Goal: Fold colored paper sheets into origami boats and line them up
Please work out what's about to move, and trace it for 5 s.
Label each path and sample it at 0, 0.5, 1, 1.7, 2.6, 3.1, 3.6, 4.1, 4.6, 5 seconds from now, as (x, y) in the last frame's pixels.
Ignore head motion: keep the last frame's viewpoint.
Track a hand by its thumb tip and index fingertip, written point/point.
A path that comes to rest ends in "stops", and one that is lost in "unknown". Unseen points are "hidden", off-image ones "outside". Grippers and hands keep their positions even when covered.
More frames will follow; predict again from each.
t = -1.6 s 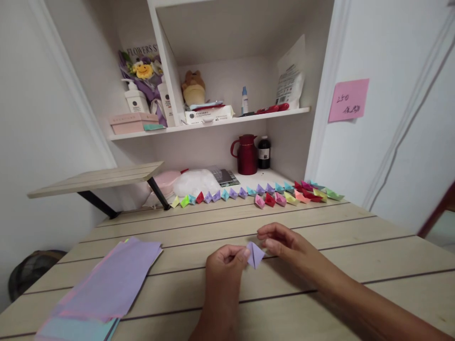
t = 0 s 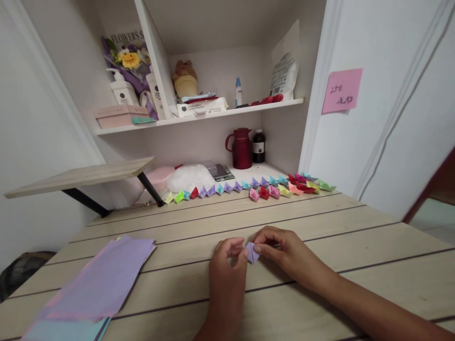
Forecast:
left hand: (246, 250)/(245, 243) (246, 253)/(251, 256) (249, 257)/(254, 264) (242, 254)/(246, 257) (245, 258)/(251, 260) (244, 256)/(247, 246) (241, 260)/(251, 255) (239, 261)/(250, 252) (239, 272)/(253, 257) (242, 275)/(249, 265)
right hand: (255, 246)/(254, 254) (255, 252)/(252, 254) (259, 252)/(257, 257) (260, 249)/(259, 253) (258, 258)/(256, 258) (260, 256)/(259, 256) (258, 258)/(256, 258) stops

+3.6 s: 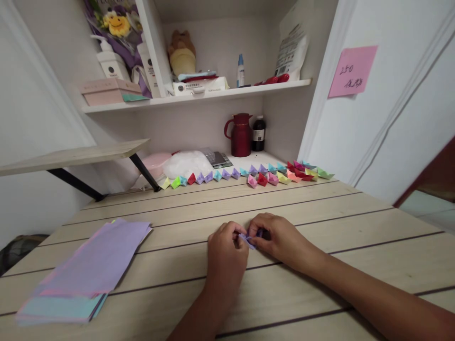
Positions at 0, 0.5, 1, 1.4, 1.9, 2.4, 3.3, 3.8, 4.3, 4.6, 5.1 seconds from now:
purple origami boat: (247, 240) (250, 238) (251, 241) (249, 241) (249, 242) (251, 244) (251, 243) (251, 243) (249, 233) (248, 229) (253, 227)
left hand: (237, 241)/(247, 237) (234, 242)/(246, 234) (235, 252)/(249, 238) (237, 255)/(245, 246) (245, 249)/(244, 243) (247, 251)/(251, 244) (250, 251)/(253, 243) (248, 247)/(250, 247) (243, 237)/(245, 239) (245, 235)/(243, 239) (245, 230)/(243, 242)
right hand: (253, 240)/(252, 239) (256, 241)/(247, 237) (253, 240)/(250, 242) (253, 241)/(250, 242) (259, 245)/(250, 243) (259, 241)/(253, 241) (256, 241)/(257, 241) (254, 241)/(254, 241) (254, 237)/(255, 236) (255, 233)/(261, 232) (257, 225)/(261, 216)

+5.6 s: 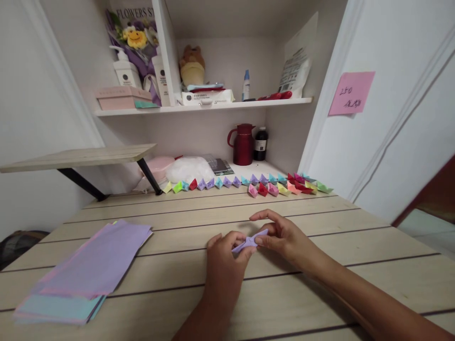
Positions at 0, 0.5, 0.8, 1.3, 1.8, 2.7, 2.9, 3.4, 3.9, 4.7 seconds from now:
purple origami boat: (250, 242) (247, 232) (251, 237) (245, 229) (249, 232) (247, 232) (244, 232) (238, 232) (240, 244) (250, 245)
left hand: (250, 249)/(250, 243) (246, 232)/(245, 237) (252, 237)/(252, 241) (245, 232)/(244, 234) (243, 234)/(241, 235) (247, 233)/(248, 240) (243, 232)/(248, 240) (233, 236)/(239, 239) (239, 254)/(238, 240) (244, 255)/(251, 259)
right hand: (255, 239)/(252, 221) (261, 217)/(252, 233) (252, 233)/(252, 245) (246, 239)/(243, 247) (244, 254)/(244, 259) (242, 247)/(249, 264) (242, 242)/(245, 257) (253, 249)/(247, 218) (256, 249)/(252, 242) (264, 237)/(258, 242)

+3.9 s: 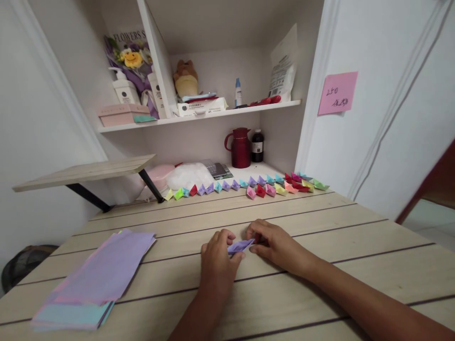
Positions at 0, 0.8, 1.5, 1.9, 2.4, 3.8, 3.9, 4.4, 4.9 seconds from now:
purple origami boat: (240, 246) (250, 247) (256, 252) (257, 254) (261, 257) (258, 253) stops
left hand: (240, 256)/(238, 243) (244, 257)/(250, 260) (248, 258)/(251, 266) (250, 257)/(254, 266) (253, 257)/(256, 268) (252, 272)/(251, 252) (248, 264)/(246, 250) (226, 230)/(230, 244) (230, 236)/(235, 248)
right hand: (255, 250)/(250, 243) (263, 238)/(257, 243) (265, 246)/(249, 233) (262, 250)/(257, 251) (261, 250)/(252, 252) (265, 225)/(261, 224) (265, 221)/(261, 221) (282, 251)/(278, 242) (266, 267)/(271, 273)

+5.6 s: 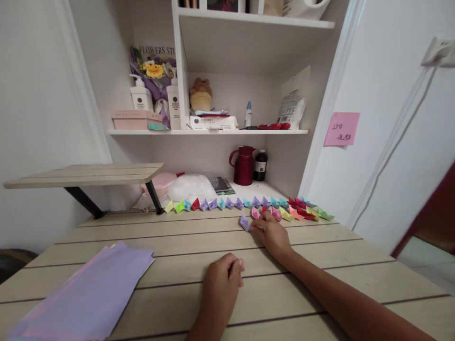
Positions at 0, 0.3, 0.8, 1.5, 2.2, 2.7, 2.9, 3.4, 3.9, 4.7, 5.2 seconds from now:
purple origami boat: (245, 223) (246, 214) stops
right hand: (253, 226)/(252, 228) (253, 218)/(252, 220) (254, 218)/(253, 220) (257, 215)/(253, 215) (226, 227)/(228, 220) unknown

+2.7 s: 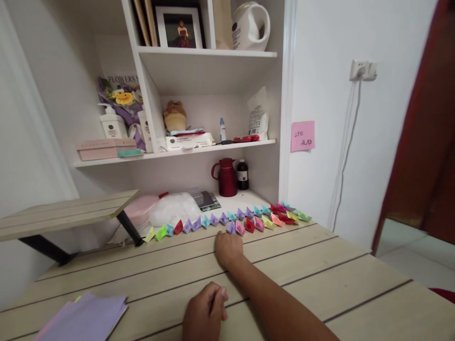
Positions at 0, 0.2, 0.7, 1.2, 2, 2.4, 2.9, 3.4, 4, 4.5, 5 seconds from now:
purple paper sheet: (87, 320) (87, 320) (87, 320) (87, 320) (87, 320) (87, 320) (87, 320) outside outside outside hidden
left hand: (222, 288)/(225, 306) (222, 287)/(225, 305) (221, 290)/(226, 304) (221, 291)/(226, 307) (221, 290)/(226, 306) (218, 298)/(226, 307) outside unknown

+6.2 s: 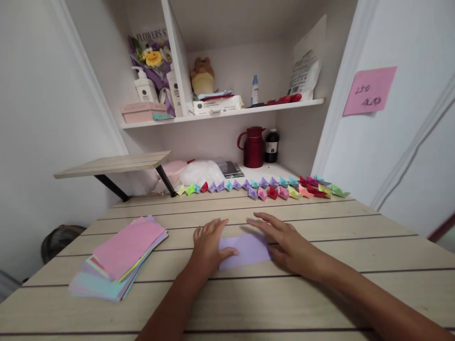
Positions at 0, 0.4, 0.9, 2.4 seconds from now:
purple paper sheet: (243, 250) (242, 256) (238, 249) (253, 248)
left hand: (236, 251)/(228, 222) (239, 255)/(232, 232) (236, 253)/(234, 233) (250, 267)/(258, 264)
right hand: (271, 246)/(250, 225) (266, 269)/(244, 234) (265, 251)/(247, 226) (273, 253)/(268, 251)

